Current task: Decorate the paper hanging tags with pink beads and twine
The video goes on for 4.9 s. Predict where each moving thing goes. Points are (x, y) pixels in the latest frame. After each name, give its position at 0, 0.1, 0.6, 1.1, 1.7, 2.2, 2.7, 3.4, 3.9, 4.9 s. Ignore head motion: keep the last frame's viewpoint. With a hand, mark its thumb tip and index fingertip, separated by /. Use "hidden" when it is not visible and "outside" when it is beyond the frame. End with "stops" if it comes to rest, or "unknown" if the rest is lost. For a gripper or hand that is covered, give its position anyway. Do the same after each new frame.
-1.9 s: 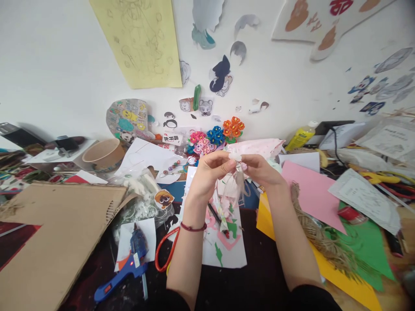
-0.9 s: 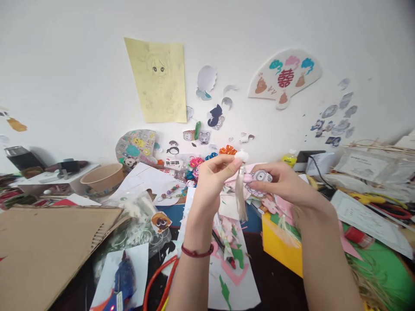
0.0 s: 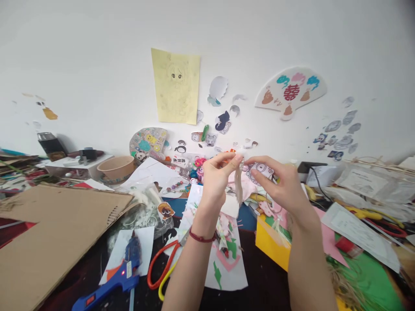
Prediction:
cartoon paper tag with twine loop, pink bead and tassel: (259, 171) (257, 170) (252, 168) (241, 167) (236, 168) (239, 174) (264, 168) (257, 171) (264, 168) (267, 163)
left hand: (246, 155)/(242, 157) (247, 156)/(243, 157) (241, 154)/(238, 158) (241, 159)/(240, 164) (233, 159)/(232, 164) (229, 153)/(229, 159) (211, 149)/(213, 157) (249, 180)/(248, 183) (259, 187)/(253, 196) (253, 177)/(259, 175)
right hand: (253, 171)/(245, 163) (250, 171)/(243, 164) (252, 174)/(234, 166) (249, 177)/(230, 169) (242, 171)/(233, 165) (240, 177)/(229, 181) (259, 168)/(267, 157) (255, 169)/(258, 155) (266, 160)/(270, 153) (273, 154)/(272, 149)

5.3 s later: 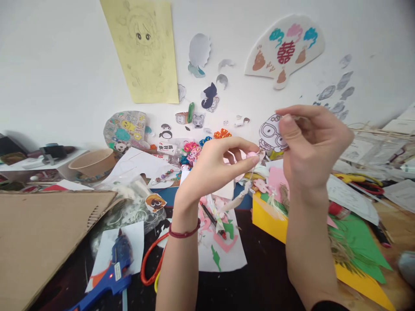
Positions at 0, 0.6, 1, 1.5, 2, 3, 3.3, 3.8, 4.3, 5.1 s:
cartoon paper tag with twine loop, pink bead and tassel: (272, 134) (267, 135) (264, 135) (265, 134) (265, 133) (275, 128) (276, 129) (278, 127) (278, 127) (281, 127)
left hand: (260, 156)/(261, 158) (269, 169)/(256, 151) (274, 166)/(252, 158) (273, 161)/(246, 157) (273, 155)/(256, 159) (264, 152)/(262, 154) (272, 151)/(261, 150) (269, 149)/(266, 142) stops
right hand: (280, 118)/(281, 112) (275, 119)/(276, 114) (273, 120)/(272, 114) (273, 120)/(272, 113) (277, 119)/(275, 112) (286, 116)/(288, 107) (288, 115)/(287, 107) (290, 115)/(291, 106) (292, 114)/(292, 106) (293, 114)/(295, 105)

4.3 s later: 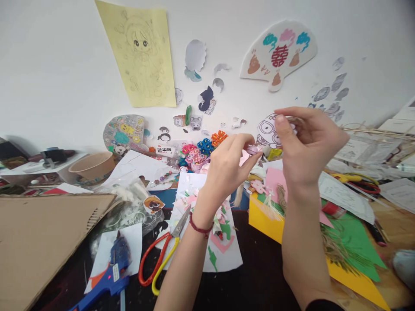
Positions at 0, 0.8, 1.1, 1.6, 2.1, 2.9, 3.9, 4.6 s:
cartoon paper tag with twine loop, pink bead and tassel: (267, 131) (270, 131) (264, 133) (253, 140) (249, 139) (255, 137) (255, 136) (258, 136)
left hand: (261, 152)/(255, 146) (262, 152)/(255, 146) (258, 154)/(252, 147) (255, 166)/(244, 156) (248, 164)/(244, 161) (247, 154)/(249, 153) (250, 146)/(248, 158) (254, 162)/(254, 158)
right hand: (278, 119)/(278, 112) (279, 119)/(280, 111) (274, 120)/(272, 114) (254, 130)/(251, 126) (250, 130)/(247, 126) (257, 126)/(254, 123) (259, 124)/(256, 121) (264, 124)/(260, 121)

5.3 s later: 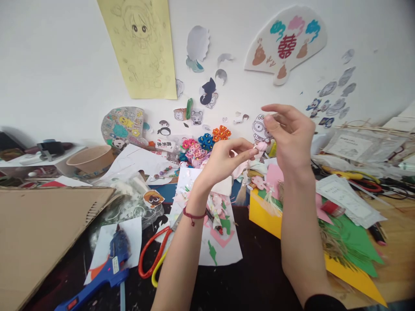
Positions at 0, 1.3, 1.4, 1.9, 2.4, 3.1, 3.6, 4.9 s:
cartoon paper tag with twine loop, pink bead and tassel: (261, 129) (274, 120) (275, 117) (269, 119) (266, 122) (257, 133) (259, 128) (249, 122)
left hand: (263, 152)/(257, 157) (259, 140)/(256, 143) (258, 138)/(256, 141) (266, 142)/(258, 140) (262, 141)/(253, 141) (253, 156)/(246, 157) (255, 158)/(249, 152) (245, 127)/(239, 138)
right hand: (265, 117)/(264, 109) (265, 140)/(278, 95) (264, 137)/(281, 91) (256, 132)/(266, 103) (250, 136)/(262, 110) (257, 138)/(258, 112) (260, 131)/(264, 107) (246, 140)/(256, 116)

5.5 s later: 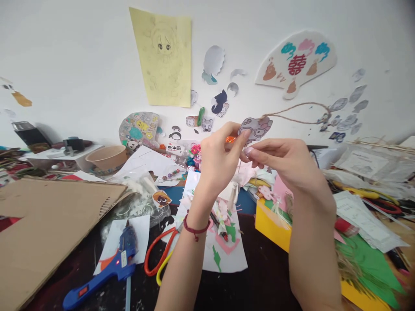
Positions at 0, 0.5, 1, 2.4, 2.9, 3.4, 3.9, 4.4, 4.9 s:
cartoon paper tag with twine loop, pink bead and tassel: (255, 129) (252, 130) (256, 132) (246, 136) (242, 128) (248, 125) (249, 125) (246, 126) (244, 126)
left hand: (250, 130)/(245, 140) (247, 132)/(243, 139) (250, 133)/(245, 142) (241, 139)/(240, 141) (237, 133)/(235, 135) (242, 131)/(241, 133) (242, 130)/(242, 133) (239, 131)/(240, 134) (238, 130)/(235, 135)
right hand: (248, 154)/(246, 152) (248, 151)/(244, 153) (235, 162)/(237, 161) (235, 154)/(235, 156) (233, 160)/(236, 154) (236, 153)/(243, 149) (235, 152)/(240, 148) (238, 160)/(244, 148) (230, 157)/(236, 160)

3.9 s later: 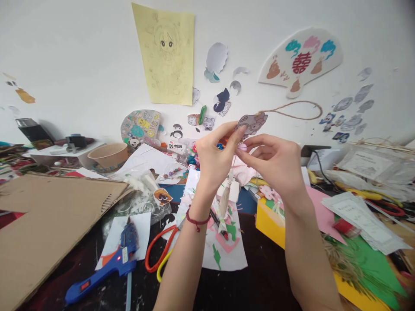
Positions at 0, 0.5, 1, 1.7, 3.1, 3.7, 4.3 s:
cartoon paper tag with twine loop, pink bead and tassel: (252, 124) (249, 125) (246, 124) (249, 128) (255, 121) (231, 117) (223, 136)
left hand: (245, 129)/(245, 132) (241, 129)/(242, 132) (240, 128)/(237, 133) (240, 129)/(241, 132) (242, 128)/(248, 122) (226, 117)/(227, 127) (230, 125)/(228, 137)
right hand: (237, 151)/(242, 147) (240, 159)/(246, 147) (231, 156)/(238, 159) (240, 151)/(240, 161) (241, 150)/(241, 144) (233, 157)/(234, 143) (224, 168)/(224, 154)

